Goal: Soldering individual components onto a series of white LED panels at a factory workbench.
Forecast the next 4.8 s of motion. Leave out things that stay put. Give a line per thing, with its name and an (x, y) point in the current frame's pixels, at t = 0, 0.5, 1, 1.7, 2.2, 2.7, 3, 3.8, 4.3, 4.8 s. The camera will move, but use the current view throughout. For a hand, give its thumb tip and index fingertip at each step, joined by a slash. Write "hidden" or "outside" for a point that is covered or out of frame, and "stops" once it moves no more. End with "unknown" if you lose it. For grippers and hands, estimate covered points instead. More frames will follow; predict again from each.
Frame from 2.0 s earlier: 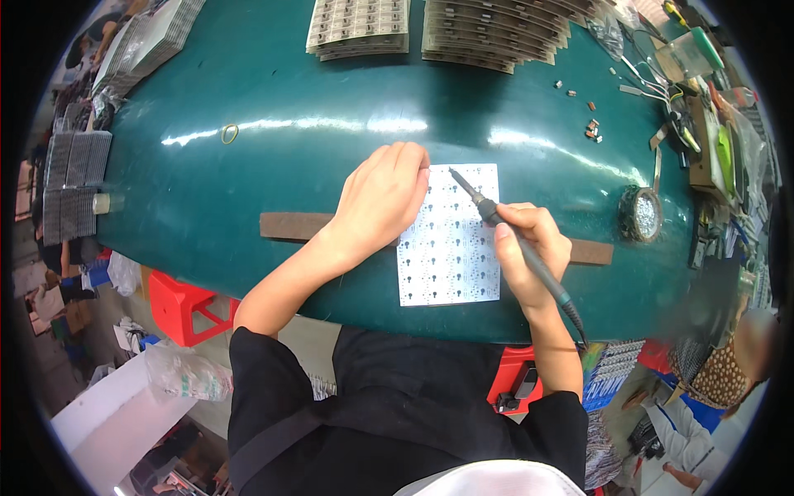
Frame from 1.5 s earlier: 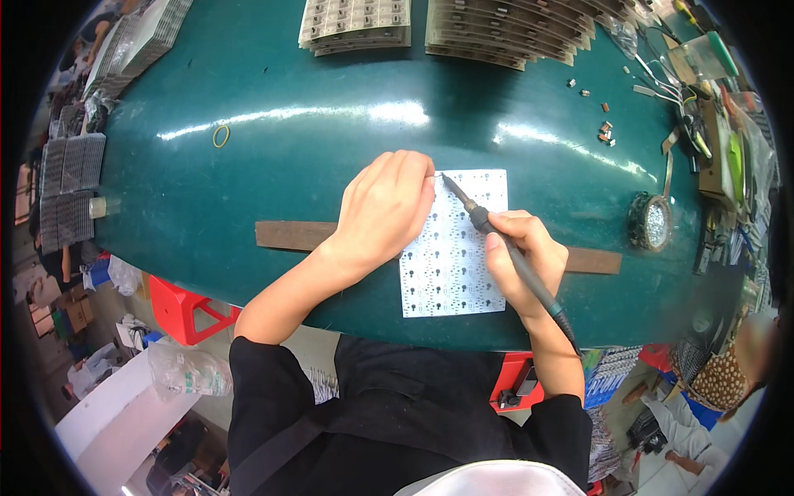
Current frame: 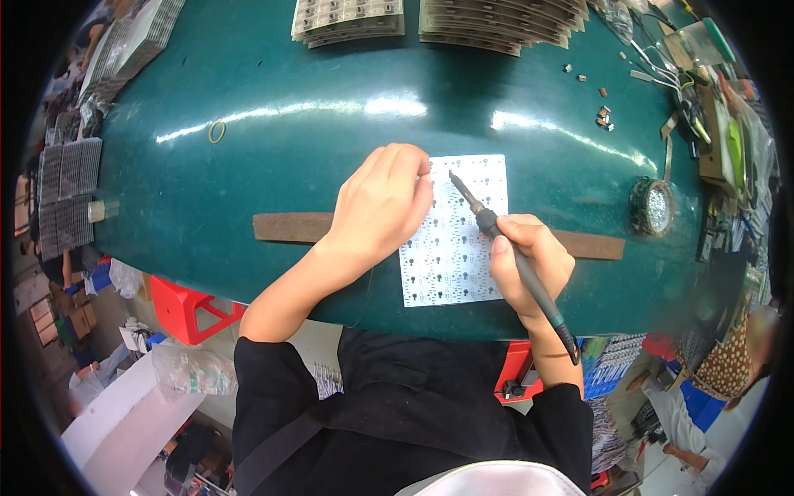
black soldering iron: (510, 248) (508, 252) (508, 262) (548, 261) (580, 279) (510, 274) (507, 274) (509, 293) stops
thin solder wire: (433, 171) (439, 178) (443, 188) (435, 186) (442, 194) (440, 200) (439, 200) (444, 214) stops
left hand: (422, 176)/(420, 169) (428, 184)/(427, 175) (429, 188)/(432, 181) (423, 193)/(426, 177) (424, 195)/(423, 188) (428, 204)/(423, 200) (427, 201)/(425, 197) (429, 215)/(431, 210) (430, 221)/(428, 214) (434, 224)/(435, 220)
right hand: (494, 238)/(504, 225) (492, 241)/(500, 231) (492, 248)/(500, 241) (547, 248)/(554, 234) (576, 278)/(590, 259) (493, 260)/(504, 247) (490, 261)/(500, 248) (495, 278)/(503, 266) (497, 277)/(506, 267) (491, 283)/(499, 270)

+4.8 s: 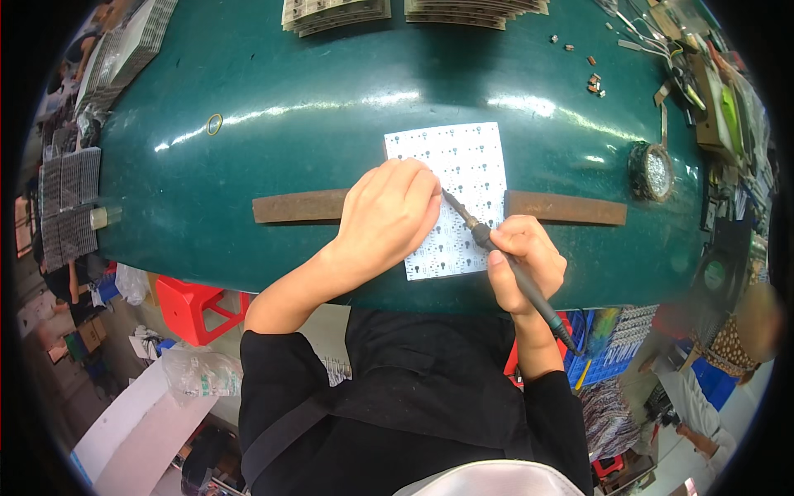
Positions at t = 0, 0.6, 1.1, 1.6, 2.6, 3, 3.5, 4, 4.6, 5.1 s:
black soldering iron: (507, 260) (636, 263) (515, 280) (511, 275) (505, 298) (507, 310) (507, 315) (505, 322) (599, 287) (589, 225)
thin solder wire: (442, 190) (441, 193) (439, 204) (441, 204) (447, 224) (446, 240) (450, 242) (447, 254) hidden hidden
left hand: (430, 196)/(431, 191) (428, 202)/(430, 192) (426, 213)/(427, 206) (429, 212)/(430, 206) (437, 232)/(439, 226) (437, 242)/(434, 238) (435, 249)/(435, 244) (438, 259)/(437, 255) (435, 277)/(442, 267) (433, 155)/(429, 137)
right hand: (493, 251)/(499, 236) (632, 237)/(646, 229) (503, 267)/(510, 258) (494, 263)/(501, 254) (492, 286)/(499, 278) (495, 298)/(501, 290) (493, 305)/(500, 297) (492, 311)/(498, 305) (593, 265)/(602, 255) (577, 211)/(584, 193)

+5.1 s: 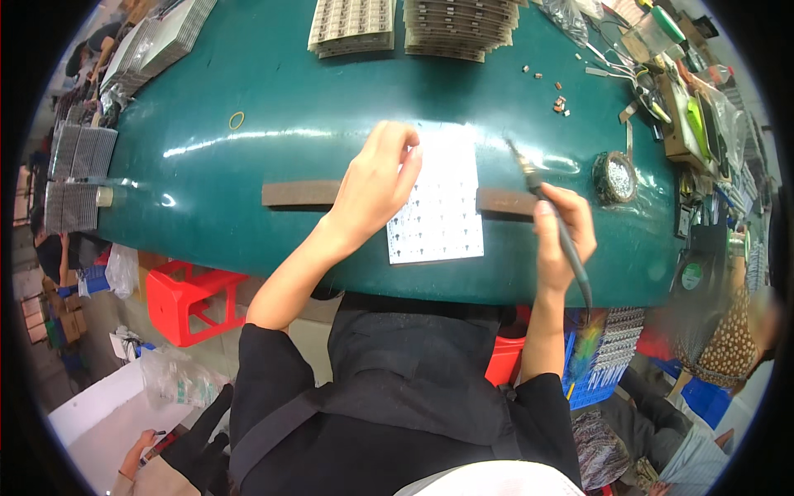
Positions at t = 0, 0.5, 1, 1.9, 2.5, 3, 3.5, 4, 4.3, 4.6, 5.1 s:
black soldering iron: (553, 216) (501, 191) (501, 200) (499, 202) (536, 223) (497, 199) (497, 203) (576, 227) (608, 247) (497, 202) (510, 199)
thin solder wire: hidden (438, 138) (442, 147) (437, 147) (432, 152) (434, 158) (434, 158) (435, 157) (434, 157) (435, 148) hidden
left hand: (419, 154)/(417, 139) (431, 141)/(425, 135) (432, 149)/(429, 143) (429, 153)/(424, 145) (427, 159)/(422, 154) (426, 166)/(426, 153) (426, 165)/(427, 153) (427, 166)/(427, 153) (428, 165)/(427, 154) (427, 153)/(425, 146) (421, 151)/(421, 143)
right hand: (542, 204)/(547, 188) (485, 180)/(487, 170) (486, 193)/(487, 180) (489, 195)/(493, 180) (537, 220)/(546, 204) (485, 203)/(491, 184) (487, 205)/(493, 188) (567, 226)/(581, 213) (598, 246)/(609, 231) (486, 202)/(492, 186) (497, 190)/(500, 173)

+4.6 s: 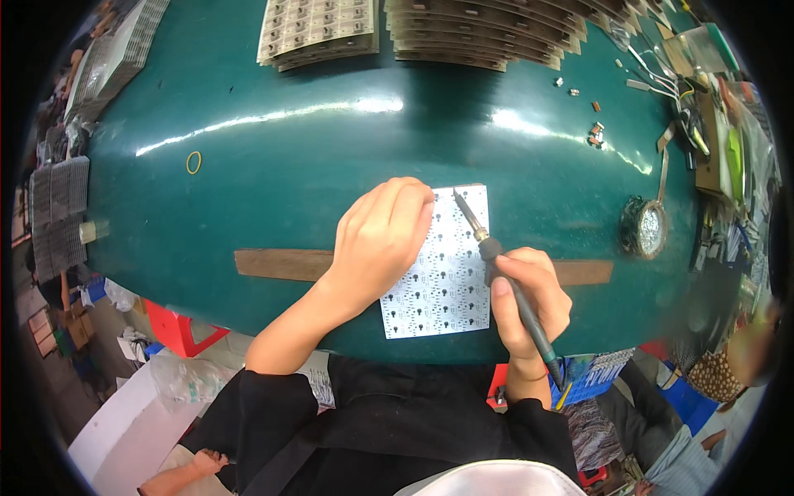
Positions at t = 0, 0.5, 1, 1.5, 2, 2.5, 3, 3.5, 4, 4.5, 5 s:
black soldering iron: (509, 283) (524, 272) hidden hidden hidden hidden (598, 321) (602, 320) (603, 323) (604, 326) (605, 330)
thin solder wire: (435, 200) hidden hidden hidden hidden hidden (579, 284) (575, 287) (572, 289) (569, 292) (579, 298)
left hand: (424, 205)/(422, 200) (417, 197)/(417, 189) (463, 179)/(456, 164) (507, 206)/(503, 197) (531, 230)/(525, 203) (521, 288)/(519, 272) (539, 173)/(548, 138) (609, 136)/(592, 96) (603, 117)/(595, 103) (604, 113)/(591, 103) (168, 246)/(170, 252)
right hand: (496, 279)/(505, 262) (510, 259)/(516, 237) (492, 206)/(496, 187) (496, 215)/(504, 192) (473, 223)/(481, 199) (541, 262)/(552, 250) (575, 312)/(584, 309) (600, 307)/(603, 291) (616, 314)/(619, 291) (612, 309)/(618, 288) (611, 318)/(616, 298)

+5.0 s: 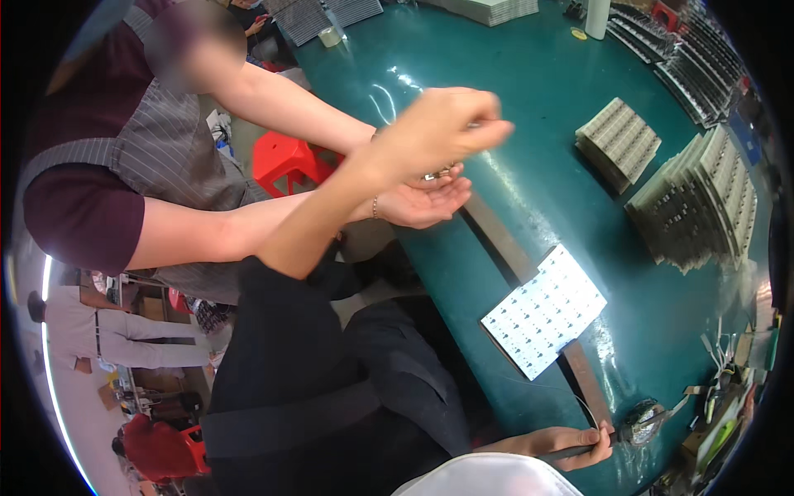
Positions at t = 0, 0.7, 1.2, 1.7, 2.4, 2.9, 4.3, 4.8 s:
black soldering iron: (586, 448) (582, 444) hidden hidden hidden hidden (577, 373) (573, 362)
thin solder wire: (591, 412) (587, 406) hidden hidden (450, 130) (560, 181) (569, 298) (577, 294)
left hand: (510, 135)/(488, 134) (509, 251)/(495, 243) (561, 421)/(580, 400) (555, 386)/(557, 376) (445, 139)/(436, 136) (537, 173)/(536, 170) (559, 289)/(566, 285) (567, 290)/(571, 286)
right hand: (599, 438)/(608, 431) (599, 431)/(607, 425) (582, 403)/(592, 406) (579, 388)/(588, 393) (600, 391)/(607, 390) (606, 368)/(613, 364) (573, 367)/(586, 363) (566, 352)/(579, 350)

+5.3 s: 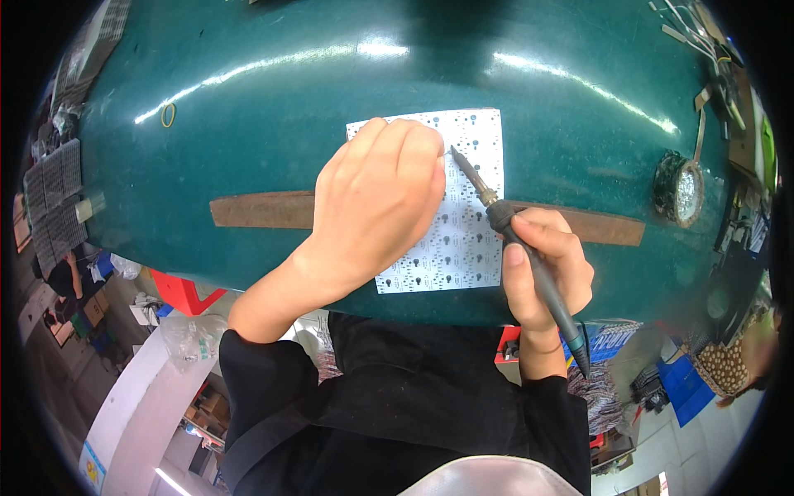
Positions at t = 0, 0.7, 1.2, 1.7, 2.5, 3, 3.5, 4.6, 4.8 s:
black soldering iron: (521, 246) (518, 263) (615, 282) (511, 279) (512, 280) (514, 303) (507, 302) (506, 324) (510, 335)
thin solder wire: (447, 151) (448, 168) (442, 183) (435, 191) (448, 188) (439, 197) (449, 212) (453, 241) (445, 250)
left hand: (431, 161)/(428, 156) (432, 176)/(434, 168) (426, 189)/(437, 178) (420, 201)/(426, 189) (437, 193)/(435, 191) (431, 208)/(430, 200) (435, 218)/(438, 212) (437, 246)/(437, 242) (431, 256)/(432, 250)
right hand: (501, 240)/(517, 221) (498, 259)/(514, 240) (607, 276)/(626, 265) (497, 277)/(517, 259) (497, 275)/(511, 261) (500, 300)/(515, 285) (493, 298)/(506, 283) (491, 323)/(504, 309) (497, 333)/(510, 321)

